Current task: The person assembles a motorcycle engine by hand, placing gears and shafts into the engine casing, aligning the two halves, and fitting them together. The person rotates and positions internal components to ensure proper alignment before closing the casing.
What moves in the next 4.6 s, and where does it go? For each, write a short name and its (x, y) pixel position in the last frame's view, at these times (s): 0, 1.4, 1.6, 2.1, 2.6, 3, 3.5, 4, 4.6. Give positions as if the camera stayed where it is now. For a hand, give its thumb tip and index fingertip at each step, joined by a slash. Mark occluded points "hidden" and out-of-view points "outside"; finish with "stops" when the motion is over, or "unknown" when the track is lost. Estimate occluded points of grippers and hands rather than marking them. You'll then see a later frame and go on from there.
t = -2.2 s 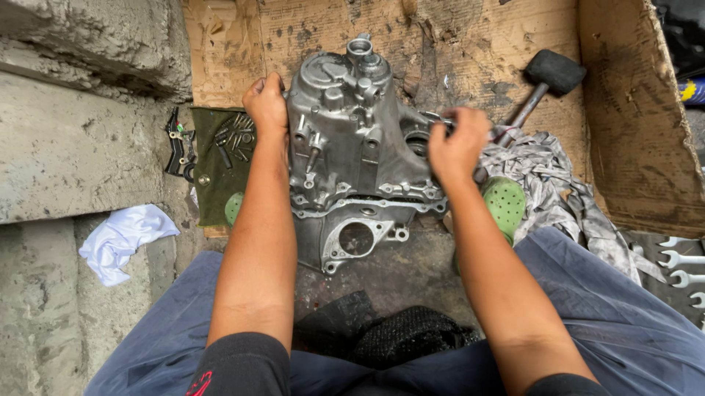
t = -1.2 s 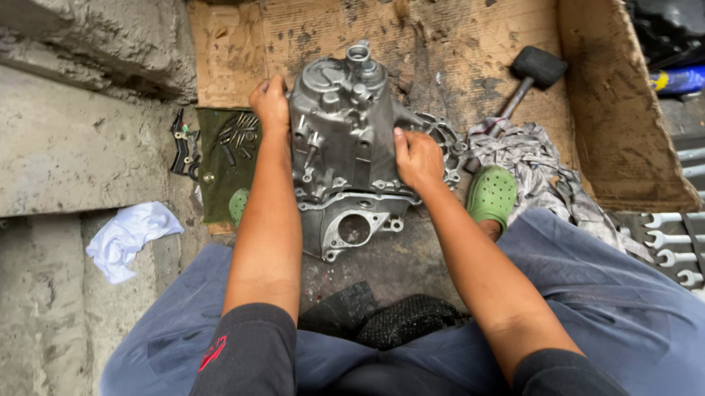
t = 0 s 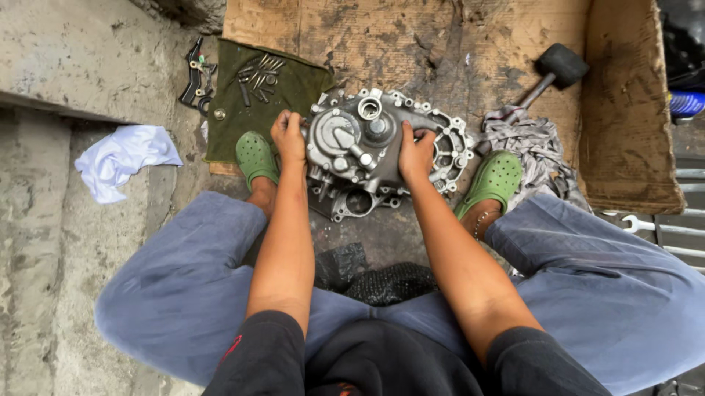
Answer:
domed silver upper casing half: (363, 143) (364, 148) (365, 147) (363, 147) (364, 151) (356, 154) (346, 153) (348, 144) (365, 137)
left hand: (295, 99)/(297, 113) (296, 109)/(306, 121) (295, 110)/(304, 123) (296, 113)/(305, 124) (297, 115)/(307, 127) (295, 124)/(307, 131) (276, 120)/(290, 127) (281, 105)/(291, 112) (318, 125)/(310, 127)
right hand: (403, 105)/(419, 121) (411, 121)/(424, 129) (405, 123)/(417, 130) (402, 112)/(410, 118) (410, 126)/(418, 134) (402, 131)/(412, 137) (388, 130)/(401, 136) (389, 121)/(401, 129) (335, 121)/(353, 81)

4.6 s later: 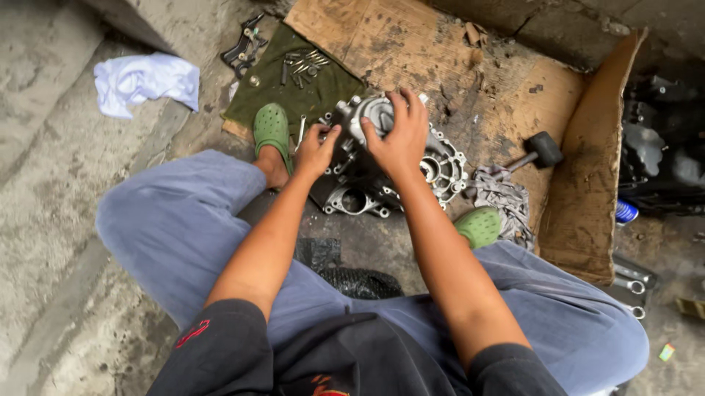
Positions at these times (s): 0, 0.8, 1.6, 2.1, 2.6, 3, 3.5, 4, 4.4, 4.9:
domed silver upper casing half: (380, 143) (383, 151) (380, 149) (379, 150) (378, 149) (376, 145) (381, 147) (395, 129) (415, 111) (422, 86)
silver lower casing half with gears: (377, 185) (377, 179) (377, 177) (378, 180) (375, 181) (375, 181) (377, 182) (373, 182) (377, 177) (383, 160)
left hand: (344, 119)/(332, 121) (358, 114)/(352, 123) (351, 112)/(346, 121) (347, 113)/(344, 123) (348, 113)/(344, 123) (350, 103)/(347, 115) (343, 97)/(339, 110) (366, 67)/(360, 82) (395, 31)/(388, 37) (423, 6)/(409, 15)
right hand: (364, 118)/(391, 91) (370, 168)/(382, 116) (368, 167)/(376, 118) (364, 164)/(374, 115) (364, 165)/(374, 117) (365, 159)/(377, 114) (361, 153)/(395, 115) (394, 124)/(422, 87) (464, 103)/(483, 102) (448, 100)/(456, 118)

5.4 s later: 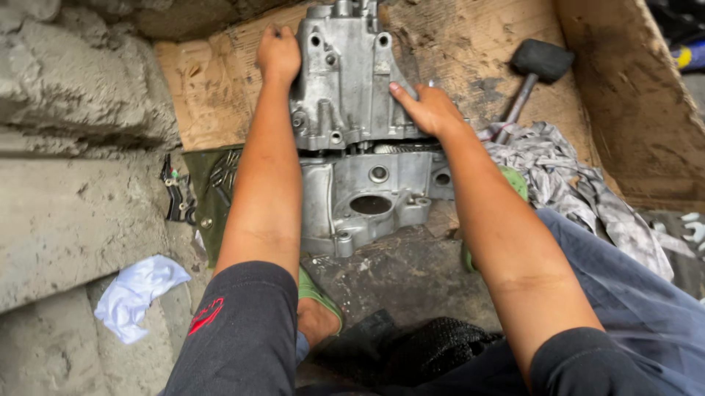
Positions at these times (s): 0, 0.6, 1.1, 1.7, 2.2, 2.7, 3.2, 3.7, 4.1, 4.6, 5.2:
domed silver upper casing half: (347, 82) (346, 110) (332, 146) (331, 149) (354, 143) (372, 143) (362, 141) (379, 124) (380, 113) (377, 116) (386, 123)
silver lower casing half with gears: (363, 192) (369, 217) (359, 249) (353, 252) (360, 243) (369, 241) (346, 239) (350, 226) (348, 222) (346, 224) (349, 229)
left hand: (285, 12)/(278, 17) (276, 56)/(272, 57) (257, 115)/(257, 133) (252, 103)/(255, 118) (296, 79)/(295, 98) (308, 82)/(301, 99) (235, 231)/(237, 237) (281, 224)/(281, 224) (281, 225)/(277, 221) (280, 229)/(277, 226) (284, 236)/(279, 231)
right hand: (381, 80)/(412, 88) (390, 110)/(412, 105) (384, 168)/(406, 148) (373, 175)/(404, 156) (395, 181)/(418, 163) (411, 185)/(424, 149) (406, 181)/(424, 125) (419, 154)/(430, 118) (421, 153)/(434, 129) (422, 155)/(437, 133) (432, 162)/(444, 138)

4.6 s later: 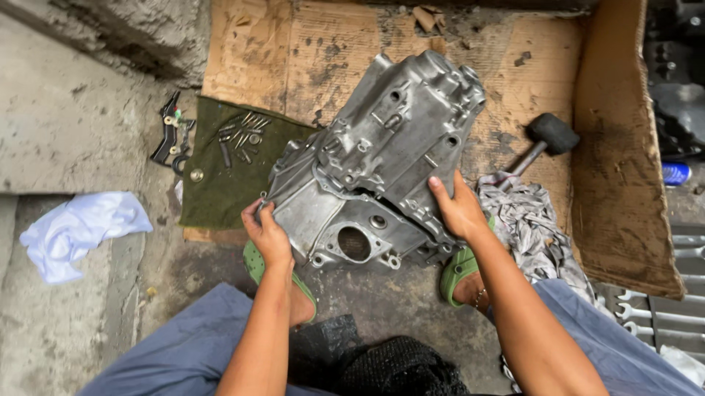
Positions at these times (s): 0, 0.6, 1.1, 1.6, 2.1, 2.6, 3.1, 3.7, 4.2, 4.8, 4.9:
domed silver upper casing half: (402, 130) (408, 139) (404, 143) (405, 142) (410, 142) (405, 144) (396, 148) (382, 153) (396, 144) (413, 147) (414, 141)
silver lower casing half with gears: (342, 220) (343, 226) (340, 229) (340, 231) (340, 229) (340, 229) (336, 231) (325, 238) (333, 229) (343, 230) (346, 227)
left hand: (268, 206)/(265, 202) (270, 214)/(266, 208) (267, 223)/(265, 215) (265, 222)/(264, 215) (269, 218)/(267, 211) (266, 220)/(263, 213) (259, 223)/(259, 215) (242, 230)/(243, 223) (252, 218)/(253, 212) (264, 214)/(262, 206) (267, 214)/(264, 208)
right hand: (434, 178)/(447, 164) (439, 187)/(450, 171) (436, 194)/(451, 174) (432, 195)/(449, 172) (437, 192)/(451, 173) (432, 196)/(453, 176) (426, 199)/(448, 177) (414, 206)/(437, 171) (420, 193)/(448, 167) (440, 188)/(456, 171) (440, 188)/(454, 171)

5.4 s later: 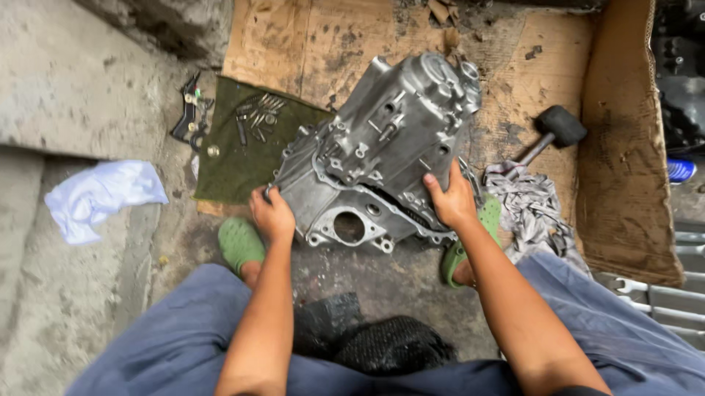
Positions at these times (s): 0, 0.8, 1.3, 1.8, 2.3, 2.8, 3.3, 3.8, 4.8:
domed silver upper casing half: (402, 132) (364, 179) (363, 189) (360, 191) (352, 202) (348, 204) (337, 209) (334, 207) (360, 215)
silver lower casing half with gears: (344, 207) (353, 224) (356, 228) (356, 230) (354, 232) (357, 232) (351, 232) (348, 233) (354, 228)
left hand: (275, 187)/(266, 187) (322, 151)/(312, 138) (319, 144)/(312, 152) (312, 146)/(310, 155) (307, 155)/(307, 164) (303, 161)/(302, 168) (296, 164)/(297, 171) (289, 163)/(290, 168) (308, 170)/(307, 178)
right hand: (428, 175)/(450, 155) (376, 231)/(420, 179) (375, 239)/(420, 189) (368, 239)/(415, 190) (362, 249)/(413, 199) (353, 257)/(406, 209) (343, 259)/(401, 213) (339, 258)/(396, 209) (460, 225)/(457, 238)

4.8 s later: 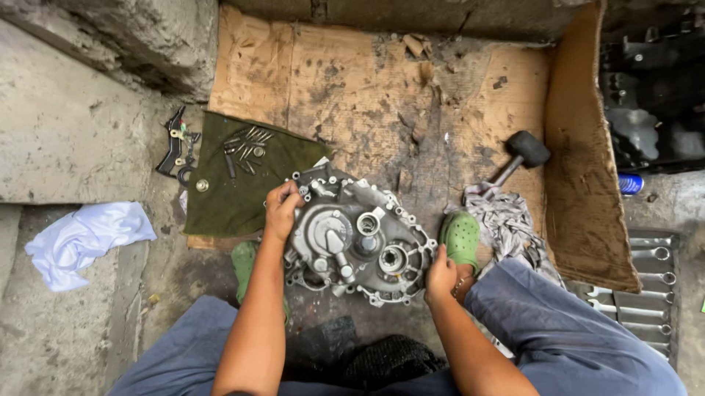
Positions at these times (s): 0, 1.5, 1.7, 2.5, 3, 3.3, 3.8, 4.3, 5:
domed silver upper casing half: (350, 236) (397, 223) (426, 203) (430, 204) (434, 173) (424, 143) (399, 134) (396, 130) (390, 109)
left hand: (298, 196)/(297, 204) (358, 144)/(341, 164) (433, 109)/(409, 130) (419, 117)/(413, 131) (396, 92)/(396, 104) (359, 84)/(363, 96) (323, 88)/(335, 100) (331, 100)/(322, 95) (244, 243)/(239, 228)
right hand: (445, 240)/(442, 251) (476, 221)/(459, 219) (480, 231)/(459, 225) (490, 249)/(473, 247) (494, 207)/(526, 210) (458, 187)/(475, 164) (437, 158)/(456, 135) (435, 159)/(454, 136) (430, 151)/(443, 138)

